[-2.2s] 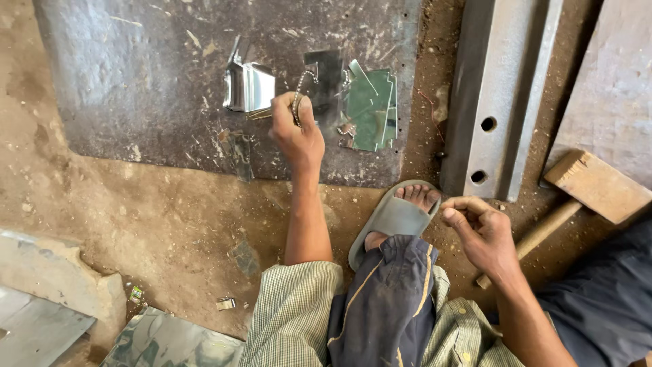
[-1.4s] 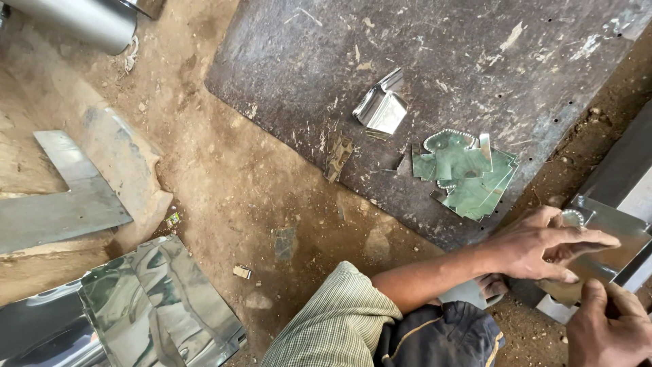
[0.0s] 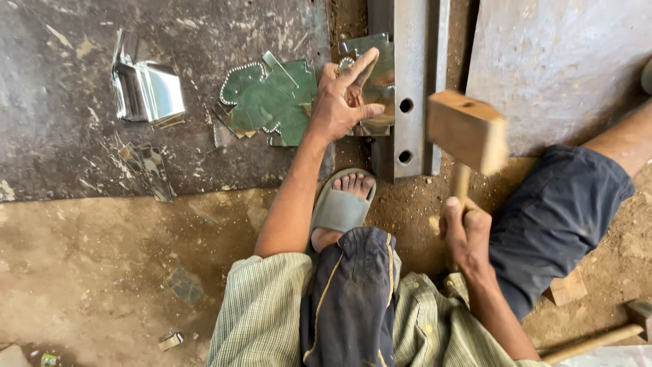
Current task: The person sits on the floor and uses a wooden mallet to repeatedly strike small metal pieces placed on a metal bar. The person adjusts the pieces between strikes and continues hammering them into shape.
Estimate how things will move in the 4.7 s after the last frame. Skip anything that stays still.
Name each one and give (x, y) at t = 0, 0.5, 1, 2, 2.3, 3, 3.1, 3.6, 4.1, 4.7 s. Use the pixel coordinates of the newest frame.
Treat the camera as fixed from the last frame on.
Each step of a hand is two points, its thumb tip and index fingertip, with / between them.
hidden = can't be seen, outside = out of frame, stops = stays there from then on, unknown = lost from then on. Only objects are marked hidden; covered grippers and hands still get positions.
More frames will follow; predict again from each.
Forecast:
wooden mallet: (466, 143) (435, 138) (431, 136) (454, 144) (445, 129) (457, 130) (441, 136) (445, 123) (447, 56) (468, 76)
right hand: (455, 200)/(442, 217) (435, 198)/(428, 219) (433, 197)/(431, 221) (441, 204)/(438, 221) (437, 201)/(431, 221) (447, 193)/(441, 217) (440, 195)/(436, 217) (437, 188)/(433, 207) (440, 148)/(444, 166) (449, 172)/(442, 195)

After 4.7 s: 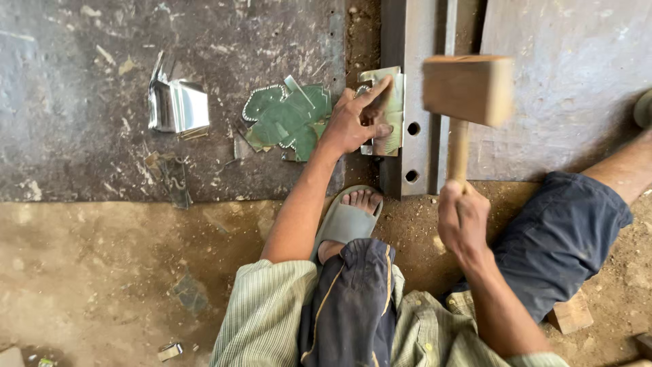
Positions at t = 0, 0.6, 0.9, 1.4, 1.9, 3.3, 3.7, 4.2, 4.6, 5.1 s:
wooden mallet: (466, 100) (515, 161) (566, 162) (530, 106) (468, 88) (455, 138) (562, 122) (493, 88) (449, 130) (465, 104)
right hand: (450, 189)/(443, 212) (449, 218)/(440, 240) (470, 215)/(454, 218) (460, 186)/(445, 203) (457, 170)/(452, 195) (451, 206)/(442, 219) (473, 189)/(460, 200) (461, 165)/(446, 182) (449, 192)/(438, 216) (451, 187)/(441, 210)

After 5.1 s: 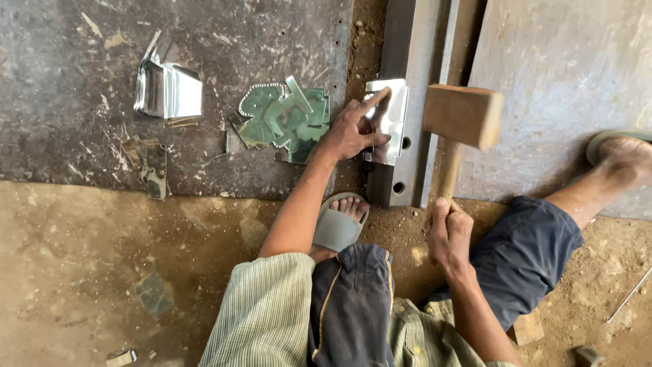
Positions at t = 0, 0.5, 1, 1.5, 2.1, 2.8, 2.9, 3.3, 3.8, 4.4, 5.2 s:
wooden mallet: (461, 124) (432, 106) (453, 140) (445, 144) (433, 158) (430, 156) (488, 139) (538, 140) (458, 122) (469, 108) (502, 153)
right hand: (442, 200)/(430, 221) (439, 191)/(439, 200) (438, 217)/(432, 237) (435, 218)/(432, 236) (435, 232)/(433, 242) (437, 232)/(433, 245) (449, 222)/(439, 239) (452, 217)/(436, 221) (449, 206)/(440, 216) (447, 188)/(434, 202) (441, 212)/(428, 223)

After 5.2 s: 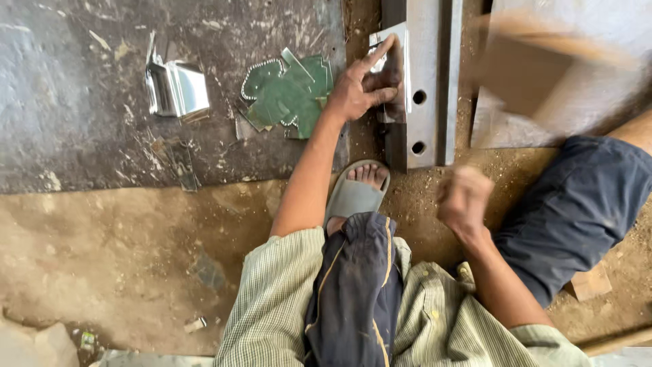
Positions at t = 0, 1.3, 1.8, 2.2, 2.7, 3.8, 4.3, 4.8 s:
wooden mallet: (535, 82) (514, 63) (456, 42) (440, 63) (461, 92) (452, 114) (447, 115) (450, 108)
shiny notched metal piece with beaded edge: (390, 73) (388, 75) (385, 73) (382, 75) (381, 77) (246, 7) stops
shiny notched metal piece with beaded edge: (277, 89) (277, 89) (277, 89) (277, 89) (277, 89) (278, 68) (383, 80) (385, 81)
left hand: (399, 95)/(390, 36) (395, 96)/(388, 35) (394, 94)/(387, 33) (392, 95)/(383, 31) (371, 76)/(359, 47) (264, 61)/(251, 63) (374, 73)/(360, 65) (374, 71)/(357, 57)
right hand: (465, 163)/(452, 178) (464, 158)/(446, 178) (455, 142)/(448, 165) (446, 159)/(450, 178) (452, 176)/(443, 198) (447, 185)/(444, 210) (446, 185)/(446, 209) (447, 180)/(445, 201)

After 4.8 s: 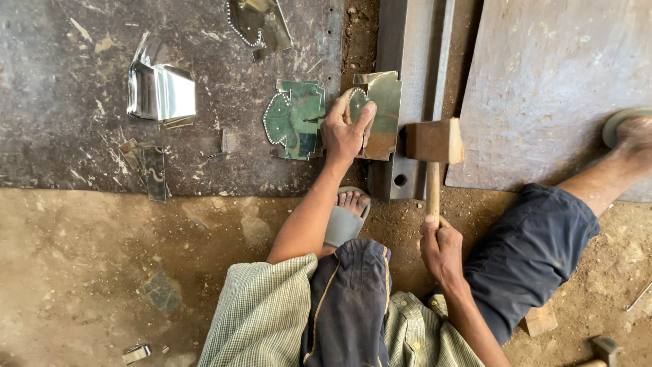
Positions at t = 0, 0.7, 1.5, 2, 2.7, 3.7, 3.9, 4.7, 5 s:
wooden mallet: (434, 149) (499, 106) (435, 140) (418, 164) (559, 148) (447, 147) (438, 152) (520, 167) (505, 173)
left hand: (371, 106)/(354, 90) (370, 106)/(350, 89) (370, 106)/(351, 87) (369, 108)/(354, 91) (371, 108)/(353, 91) (386, 161)/(376, 110) (381, 159)/(373, 107) stops
right hand: (428, 214)/(423, 234) (439, 189)/(431, 210) (427, 223)/(423, 238) (428, 239)/(422, 256) (446, 218)/(437, 233) (430, 217)/(420, 237) (422, 221)/(419, 240) (443, 235)/(431, 246) (437, 238)/(422, 251)

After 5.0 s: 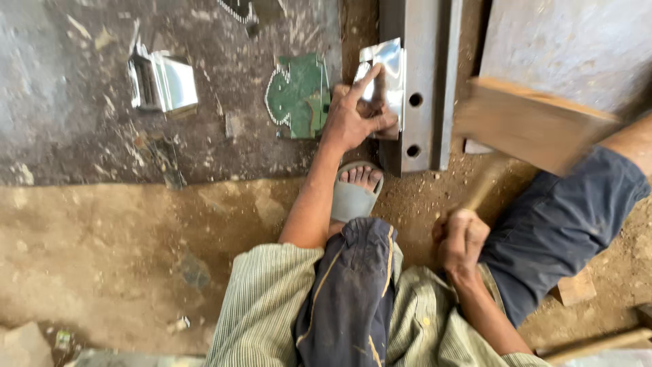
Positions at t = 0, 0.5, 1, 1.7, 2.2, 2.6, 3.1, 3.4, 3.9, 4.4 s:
wooden mallet: (530, 133) (454, 133) (587, 142) (465, 88) (489, 70) (467, 83) (462, 100) (471, 72) (431, 58) (451, 101)
right hand: (453, 208)/(437, 222) (438, 210)/(436, 226) (473, 199)/(453, 209) (446, 173)/(440, 194) (467, 153)/(455, 173) (459, 162)/(450, 186) (450, 182)/(446, 205) (456, 159)/(449, 183) (441, 153)/(448, 170) (445, 188)/(440, 207)

